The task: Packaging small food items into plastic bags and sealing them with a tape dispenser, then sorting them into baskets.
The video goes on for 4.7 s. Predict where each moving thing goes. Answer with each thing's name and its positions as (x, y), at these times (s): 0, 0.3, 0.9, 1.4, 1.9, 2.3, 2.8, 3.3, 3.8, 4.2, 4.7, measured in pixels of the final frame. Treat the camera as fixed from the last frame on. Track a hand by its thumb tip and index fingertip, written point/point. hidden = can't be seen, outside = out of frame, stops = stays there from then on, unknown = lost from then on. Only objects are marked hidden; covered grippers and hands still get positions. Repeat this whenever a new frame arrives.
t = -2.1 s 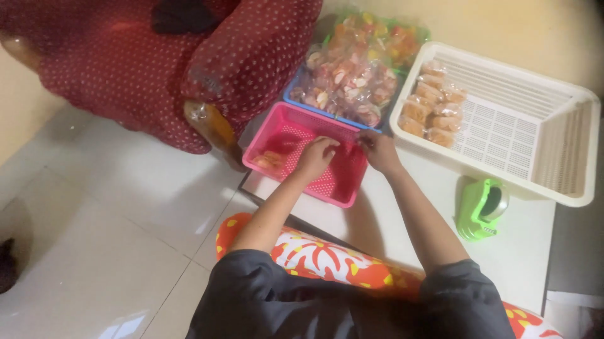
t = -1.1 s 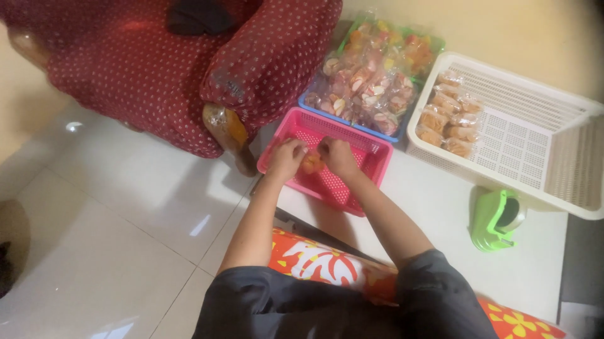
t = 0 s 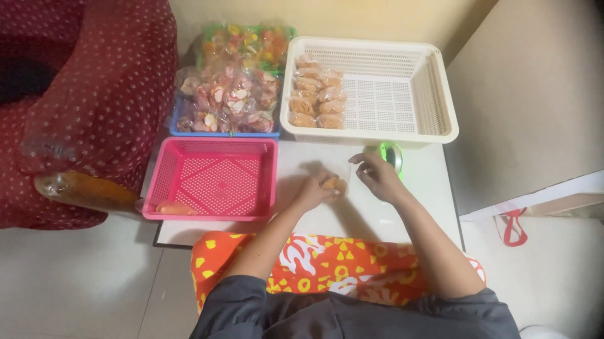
left hand: (341, 193)/(336, 178) (342, 191)/(341, 174) (334, 173)/(333, 168) (325, 178)/(326, 171) (325, 177)/(325, 175) (324, 186)/(324, 186) (321, 191)/(321, 191) (322, 194)/(320, 193) (323, 190)/(322, 189) (329, 181)/(329, 180) (331, 182)/(330, 181)
right hand: (359, 174)/(352, 160) (347, 186)/(346, 169) (351, 175)/(352, 174) (350, 176)/(350, 167) (352, 173)/(352, 174) (353, 181)/(353, 184) (353, 191)/(352, 192) (354, 192)/(353, 191) (354, 190)/(354, 190) (360, 177)/(360, 179) (356, 172)/(358, 167)

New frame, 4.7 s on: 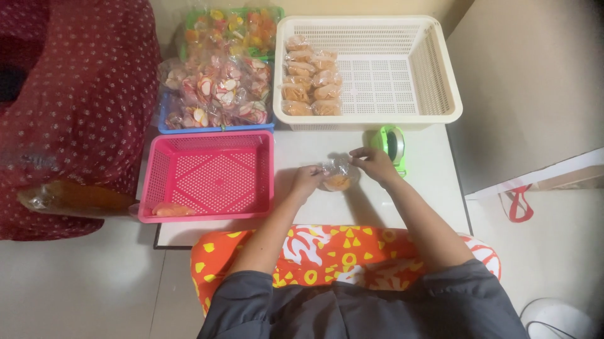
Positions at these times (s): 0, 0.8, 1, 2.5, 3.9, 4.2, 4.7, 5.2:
left hand: (326, 173)/(325, 171) (328, 173)/(323, 171) (329, 174)/(328, 172) (340, 181)/(338, 169) stops
right hand: (350, 161)/(352, 156) (347, 165)/(346, 163) (347, 165)/(345, 163) (348, 177)/(346, 165) (349, 172)/(346, 167) (351, 170)/(349, 164) (350, 172)/(347, 168) (349, 175)/(343, 174)

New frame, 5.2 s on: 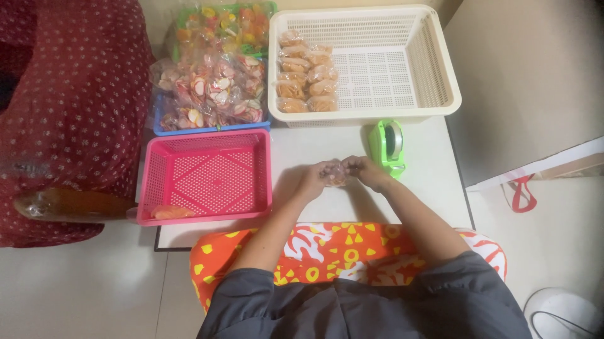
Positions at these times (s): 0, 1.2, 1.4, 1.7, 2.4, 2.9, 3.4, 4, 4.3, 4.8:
left hand: (335, 177)/(336, 166) (332, 172)/(330, 166) (333, 171)/(330, 167) (332, 172)/(330, 165) (334, 172)/(334, 167) (332, 168)/(333, 167) (332, 172)/(331, 171) (330, 177)/(328, 177) stops
right hand: (346, 172)/(341, 171) (344, 172)/(344, 165) (343, 170)/(345, 162) (342, 171)/(341, 166) (342, 168)/(341, 164) (342, 166)/(341, 162) (343, 173)/(342, 169) (346, 177)/(344, 175) (345, 180)/(344, 176) (343, 184)/(342, 169)

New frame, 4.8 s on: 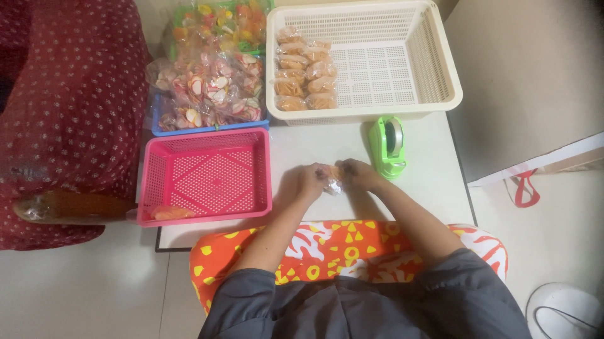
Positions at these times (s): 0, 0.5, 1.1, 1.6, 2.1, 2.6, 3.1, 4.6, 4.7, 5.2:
clear plastic bag of orange snacks: (332, 176) (336, 169) (337, 163) (336, 163) (337, 165) (336, 165) (339, 165) stops
left hand: (328, 179)/(326, 176) (331, 171)/(329, 163) (338, 174)/(336, 159) (333, 171)/(332, 157) (333, 172)/(334, 160) (332, 173)/(334, 161) (334, 173)/(336, 161) (340, 179)/(342, 166) stops
right hand: (342, 181)/(341, 166) (339, 176)/(344, 168) (341, 167)/(344, 168) (403, 153)/(406, 148) (400, 154)/(399, 156) (402, 159)/(402, 160) (404, 169)/(400, 172) (347, 176)/(344, 141) stops

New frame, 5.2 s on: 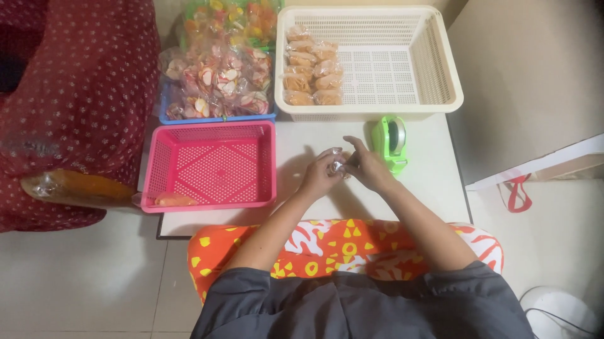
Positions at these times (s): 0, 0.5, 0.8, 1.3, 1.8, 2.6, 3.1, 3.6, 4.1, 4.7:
clear plastic bag of orange snacks: (340, 165) (342, 160) (343, 159) (345, 159) (336, 154) (334, 158) (336, 157) (346, 126) (332, 38) (321, 40)
left hand: (341, 174)/(344, 161) (342, 169)/(345, 161) (340, 161)/(344, 156) (338, 160)/(336, 136) (330, 156)/(318, 131) (338, 168)/(330, 148) (336, 168)/(329, 152) (337, 132)/(335, 121) (325, 49)/(327, 41) (315, 44)/(318, 44)
right hand: (346, 170)/(346, 139) (345, 168)/(358, 142) (344, 164)/(354, 143) (346, 158)/(347, 142) (353, 151)/(353, 136) (342, 157)/(341, 147) (342, 168)/(342, 150) (351, 138)/(354, 119) (339, 48)/(340, 33) (329, 52)/(326, 42)

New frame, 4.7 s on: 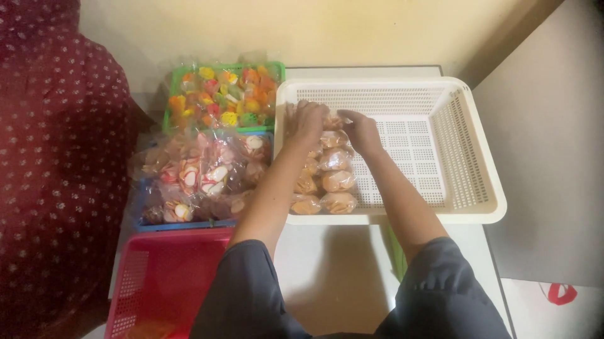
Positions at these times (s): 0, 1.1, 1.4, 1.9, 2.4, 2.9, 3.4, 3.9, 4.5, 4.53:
clear plastic bag of orange snacks: (151, 331) (151, 331) (151, 331) (152, 318) (152, 306) (197, 307) (334, 285) (338, 273) (340, 269) (340, 268)
left hand: (325, 119)/(329, 118) (311, 161)/(319, 157) (275, 221)/(280, 216) (159, 283)/(161, 275) (144, 289)/(148, 285) (173, 296)/(170, 276) (324, 274)/(324, 269) (337, 271)/(326, 259) (325, 268)/(322, 258) (326, 268)/(322, 259)
right hand: (341, 126)/(338, 113) (347, 157)/(343, 147) (308, 190)/(304, 182) (208, 272)/(199, 266) (161, 318)/(154, 312) (206, 291)/(200, 287) (345, 279)/(342, 276) (352, 266)/(353, 262) (356, 265)/(359, 259) (357, 265)/(360, 259)

